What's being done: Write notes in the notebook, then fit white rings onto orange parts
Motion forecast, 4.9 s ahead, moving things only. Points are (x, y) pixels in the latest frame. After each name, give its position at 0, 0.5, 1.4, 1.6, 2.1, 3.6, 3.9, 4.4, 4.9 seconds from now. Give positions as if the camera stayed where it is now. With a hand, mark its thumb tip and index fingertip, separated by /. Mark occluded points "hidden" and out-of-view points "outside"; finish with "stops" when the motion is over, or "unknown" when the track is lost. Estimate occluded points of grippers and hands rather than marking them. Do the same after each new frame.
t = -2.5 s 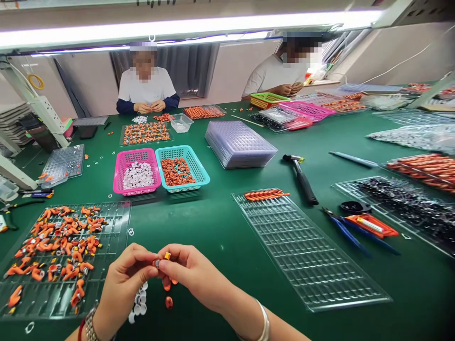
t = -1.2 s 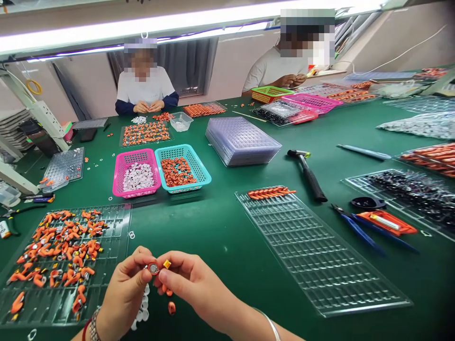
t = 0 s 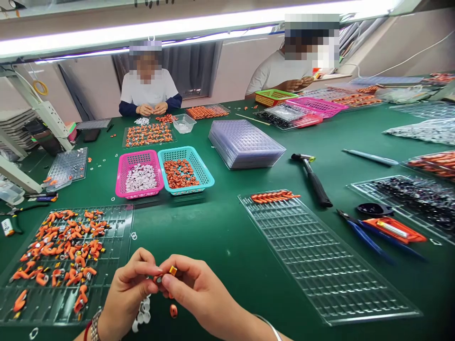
orange curved part with yellow tip: (167, 278) (163, 281) (152, 289) (155, 291) (155, 295) stops
left hand: (157, 285)/(158, 275) (157, 293)/(161, 278) (160, 297)/(154, 280) (153, 291)/(154, 286) (145, 294)/(154, 288) (145, 300)/(155, 292) (143, 299)/(154, 292) (146, 296)/(155, 292) (143, 299)/(153, 294)
right hand: (159, 278)/(157, 283) (155, 282)/(154, 283) (157, 292)/(158, 278) (157, 290)/(156, 281) (158, 290)/(156, 284) (158, 292)/(159, 286) (158, 292)/(158, 285) stops

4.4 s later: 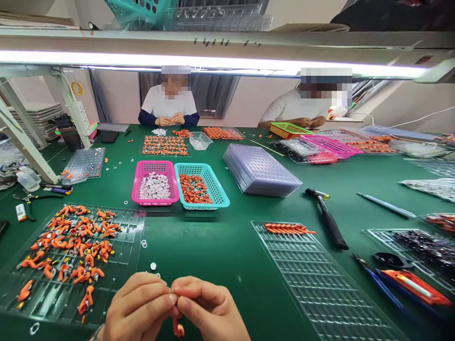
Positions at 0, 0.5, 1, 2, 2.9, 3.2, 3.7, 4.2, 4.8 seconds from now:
orange curved part with yellow tip: (176, 304) (174, 305) (174, 301) (174, 301) (173, 299) (182, 296) stops
left hand: (169, 305)/(179, 302) (167, 308)/(177, 304) (167, 305)/(175, 299) (168, 304)/(171, 301) (171, 298)/(175, 290) (177, 298)/(181, 289) (177, 299)/(180, 287) (178, 297)/(181, 290) (180, 296)/(179, 285)
right hand: (179, 305)/(179, 300) (179, 308)/(179, 300) (178, 298)/(176, 293) (180, 297)/(176, 293) (179, 299)/(178, 292) (178, 295)/(181, 286) (175, 291)/(171, 295) (172, 292)/(175, 301) (174, 287)/(173, 296)

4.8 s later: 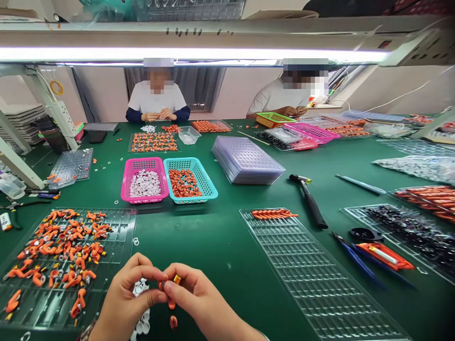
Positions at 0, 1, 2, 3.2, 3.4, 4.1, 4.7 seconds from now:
orange curved part with yellow tip: (171, 288) (162, 282) outside outside outside outside outside
left hand: (168, 291)/(167, 280) (155, 283)/(152, 265) outside outside outside outside outside
right hand: (161, 282)/(162, 292) (161, 297)/(161, 286) outside outside outside outside outside

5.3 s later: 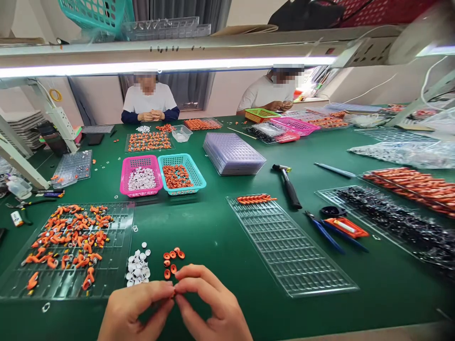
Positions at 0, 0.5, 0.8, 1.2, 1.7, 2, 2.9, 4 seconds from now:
left hand: (166, 302)/(179, 293) (167, 299)/(177, 291) (166, 298)/(175, 292) (163, 294)/(171, 291) (161, 297)/(173, 292) (162, 298)/(174, 291) (177, 297)/(174, 293) (182, 302)/(179, 304)
right hand: (183, 295)/(176, 296) (183, 291)/(173, 297) (183, 293)/(173, 297) (178, 297)/(170, 297) (173, 301)/(175, 294) (175, 302)/(177, 293) (179, 297)/(177, 296) (186, 309)/(180, 305)

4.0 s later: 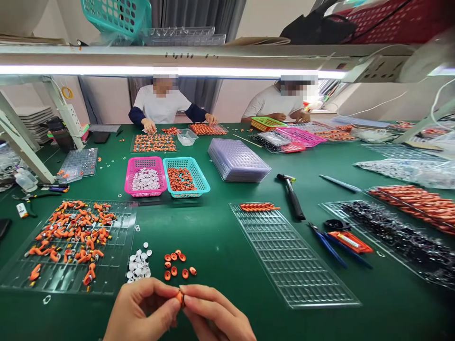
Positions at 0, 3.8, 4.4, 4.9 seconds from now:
orange curved part with yellow tip: (179, 300) (179, 323) (176, 319) (181, 323)
left hand: (185, 301)/(182, 303) (185, 315)/(164, 303) (184, 312)/outside (187, 320)/outside
right hand: (187, 309)/(183, 304) (185, 329)/(185, 330) (184, 322)/(182, 326) unknown

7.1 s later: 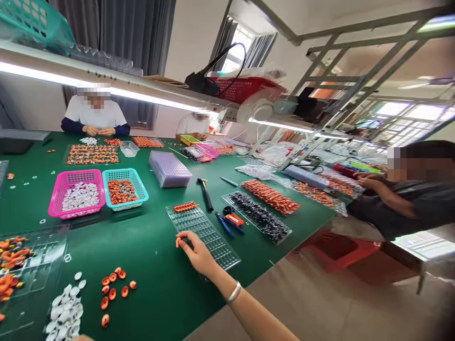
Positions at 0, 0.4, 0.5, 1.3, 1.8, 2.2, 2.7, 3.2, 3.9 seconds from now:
orange curved part with yellow tip: (178, 242) (172, 226) (172, 211) (159, 221) stops
orange curved part with yellow tip: hidden hidden hidden outside (45, 299) (71, 317) (100, 299) (102, 340) outside
small orange oval cap: (125, 292) (125, 292) (125, 292) (125, 292) (117, 309) (84, 320) (98, 305) (98, 335) outside
small white ring: hidden hidden hidden hidden hidden hidden (50, 319) outside outside
right hand: (178, 240)/(175, 240) (167, 226)/(166, 223) (166, 212)/(166, 207) (146, 244)/(141, 244) (110, 312)/(95, 316) (86, 336)/(75, 313) (92, 320)/(101, 312) outside outside

